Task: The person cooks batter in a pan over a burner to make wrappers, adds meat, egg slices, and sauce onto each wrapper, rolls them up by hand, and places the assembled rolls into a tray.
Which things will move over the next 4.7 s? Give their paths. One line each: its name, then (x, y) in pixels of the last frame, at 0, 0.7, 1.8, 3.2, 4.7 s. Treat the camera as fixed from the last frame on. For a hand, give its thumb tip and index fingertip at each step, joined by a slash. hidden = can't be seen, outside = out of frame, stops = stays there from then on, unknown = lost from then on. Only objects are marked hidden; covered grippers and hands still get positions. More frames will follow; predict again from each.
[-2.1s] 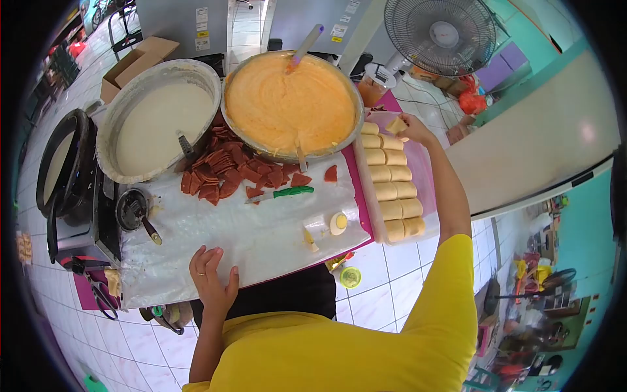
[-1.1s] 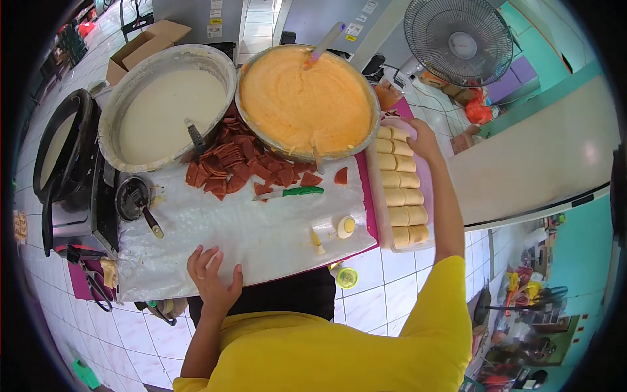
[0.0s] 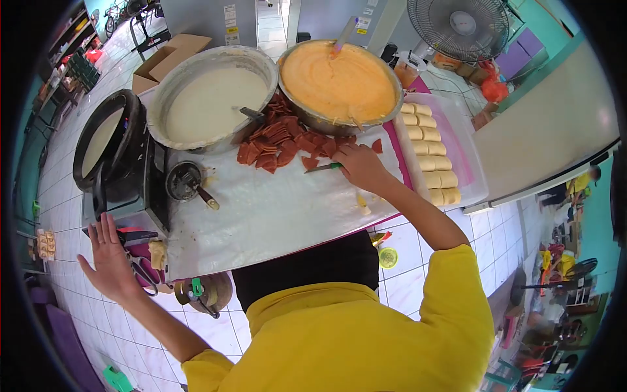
green-handled knife: (326, 168) (306, 186) (286, 242) (335, 210) (306, 186)
black frying pan: (102, 139) (104, 118) (281, 157) (231, 181) (139, 120)
metal ladle with black handle: (247, 112) (247, 112) (247, 112) hidden (256, 55)
thin pale yellow wrapper: (101, 141) (101, 141) (274, 156) (282, 216) (282, 216)
left hand: (81, 242)/(93, 216) (107, 201)/(115, 179) (268, 292)/(266, 276) (232, 308)/(222, 295) (127, 224)/(141, 219)
right hand: (342, 170)/(337, 161) (322, 203)/(317, 187) (288, 263)/(285, 243) (321, 227)/(327, 219) (363, 29)/(338, 41)

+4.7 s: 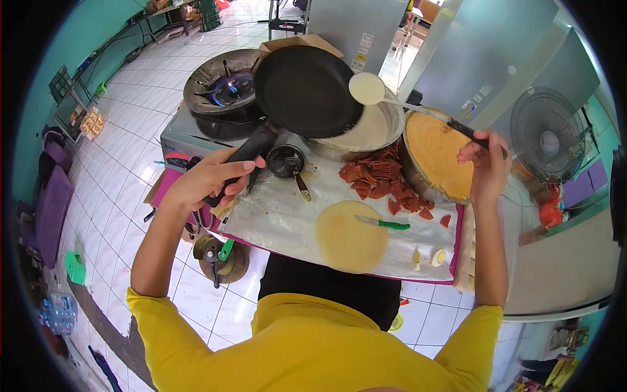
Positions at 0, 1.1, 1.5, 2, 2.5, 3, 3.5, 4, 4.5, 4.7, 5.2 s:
green-handled knife: (383, 223) (383, 223) (383, 223) (383, 223) (383, 223) (393, 220) (416, 217) stops
black frying pan: (309, 92) (387, 111) (390, 116) (332, 123) (237, 79) stops
metal ladle with black handle: (421, 110) (489, 85) (497, 84) (437, 133) (389, 145) (379, 138) stops
thin pale yellow wrapper: (351, 236) (351, 236) (351, 236) (351, 236) (351, 236) (351, 236) (355, 242) (377, 207) (368, 240) stops
left hand: (253, 162)/(260, 167) (362, 269)/(364, 244) (318, 254)/(322, 233) (241, 215)/(253, 206) (206, 110)/(226, 108) (356, 221)/(358, 202) (355, 222)/(353, 216) (362, 189)/(364, 184) (337, 258)/(342, 255) (336, 253)/(341, 251) (333, 249)/(339, 248)
right hand: (496, 135)/(477, 133) (563, 173)/(550, 153) (578, 163)/(568, 150) (531, 155)/(518, 154) (403, 189)/(404, 178) (416, 226)/(416, 220) (382, 244)/(390, 225) (413, 219)/(412, 214) (420, 275)/(419, 262) (423, 269)/(421, 258) (423, 263)/(421, 253)

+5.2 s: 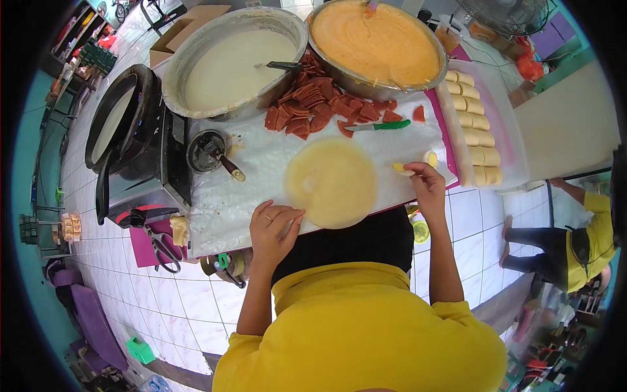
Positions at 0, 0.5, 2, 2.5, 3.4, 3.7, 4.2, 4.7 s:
boiled egg slice: (403, 170) (340, 197) (340, 200) (340, 200) (340, 200) (340, 200) hidden hidden
long metal spoon: hidden hidden (423, 74) (419, 73) (370, 167) (374, 167) (380, 166) (403, 80)
red meat slice: hidden hidden hidden (326, 98) (335, 177) (343, 184) (349, 194) (340, 193)
left hand: (296, 217)/(300, 213) (329, 210)/(328, 187) (330, 108)/(334, 104) (330, 110)/(328, 94) (326, 186)/(327, 179) (328, 192)/(339, 182) (332, 204)/(340, 193) (286, 212)/(297, 198)
right hand: (413, 178)/(404, 167) (367, 192)/(354, 187) (475, 69)/(462, 68) (478, 74)/(467, 75) (413, 137)/(403, 143) (416, 141)/(405, 146) (438, 153)/(426, 151) (430, 87)/(424, 80)

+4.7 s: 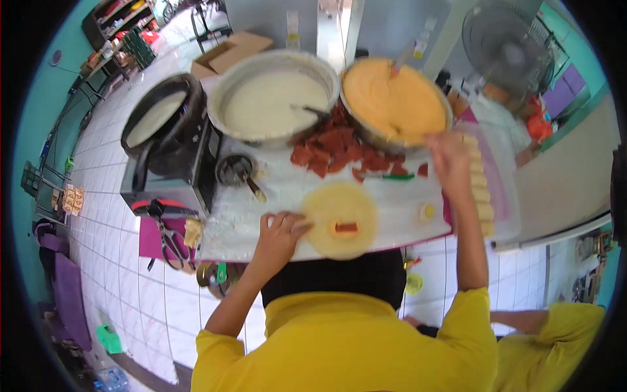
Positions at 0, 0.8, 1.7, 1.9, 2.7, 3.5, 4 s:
thin pale yellow wrapper: (339, 220) (341, 210) (353, 230) (353, 230) (345, 221) (343, 220) (342, 216)
left hand: (296, 236)/(308, 225) (308, 220)/(315, 214) (372, 204)/(379, 201) (367, 205)/(370, 199) (342, 207)/(344, 196) (332, 251)/(341, 246) (344, 243)/(339, 235)
right hand: (432, 145)/(428, 139) (319, 235)/(326, 235) (366, 239)/(368, 227) (374, 231)/(381, 223) (355, 256)/(354, 247) (362, 255)/(356, 241) (355, 247)/(355, 233)

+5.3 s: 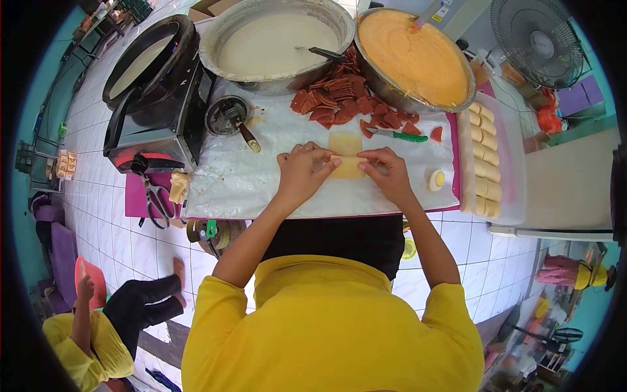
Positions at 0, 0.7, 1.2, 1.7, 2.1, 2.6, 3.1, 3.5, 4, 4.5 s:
thin pale yellow wrapper: (347, 162) (349, 153) (349, 152) (349, 149) (348, 164) (347, 164) (346, 176) (380, 179) (518, 209) (510, 212)
left hand: (338, 163)/(333, 157) (343, 166)/(345, 145) (342, 163)/(340, 141) (343, 167)/(341, 143) (347, 185)/(348, 141) (345, 185)/(337, 137) (315, 182)/(313, 159) (316, 183)/(319, 168) (321, 182)/(323, 169) (320, 180)/(324, 167)
right hand: (360, 171)/(361, 155) (353, 168)/(352, 149) (353, 155)/(358, 134) (358, 165)/(355, 142) (362, 153)/(370, 156) (364, 152)/(370, 143) (356, 185)/(339, 161) (382, 194)/(372, 170) (507, 189)/(503, 200) (504, 181)/(497, 203)

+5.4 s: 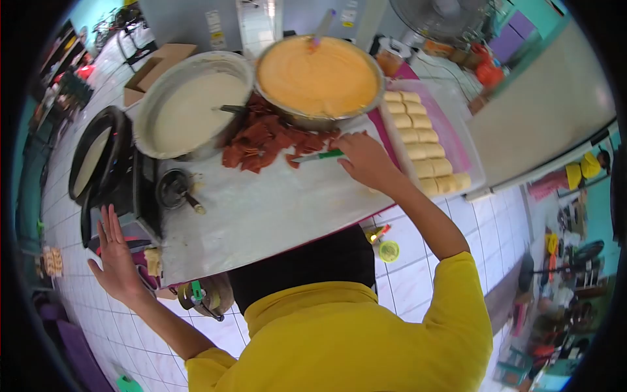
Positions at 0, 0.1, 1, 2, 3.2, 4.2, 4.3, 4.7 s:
green-handled knife: (321, 156) (316, 157) (251, 211) (284, 213) (295, 205) stops
black frying pan: (92, 157) (92, 157) (218, 127) (282, 164) (103, 169) (170, 116) (175, 119) (195, 101)
metal ladle with black handle: (230, 108) (230, 108) (230, 108) (230, 108) (212, 82) (237, 74) (242, 65) (237, 46)
thin pale yellow wrapper: (91, 161) (91, 161) (198, 141) (267, 169) (244, 225) stops
left hand: (86, 253)/(96, 217) (76, 239)/(89, 209) (221, 296)/(224, 263) (262, 302)/(257, 274) (136, 298)/(131, 271) (122, 220)/(140, 208) (123, 209)/(144, 199) (179, 216)/(195, 190)
right hand: (347, 162)/(337, 147) (334, 159)/(326, 146) (257, 242)/(246, 213) (251, 213)/(253, 206) (216, 44)/(221, 61) (326, 41)/(307, 59) (336, 39)/(314, 57) (368, 23)/(333, 39)

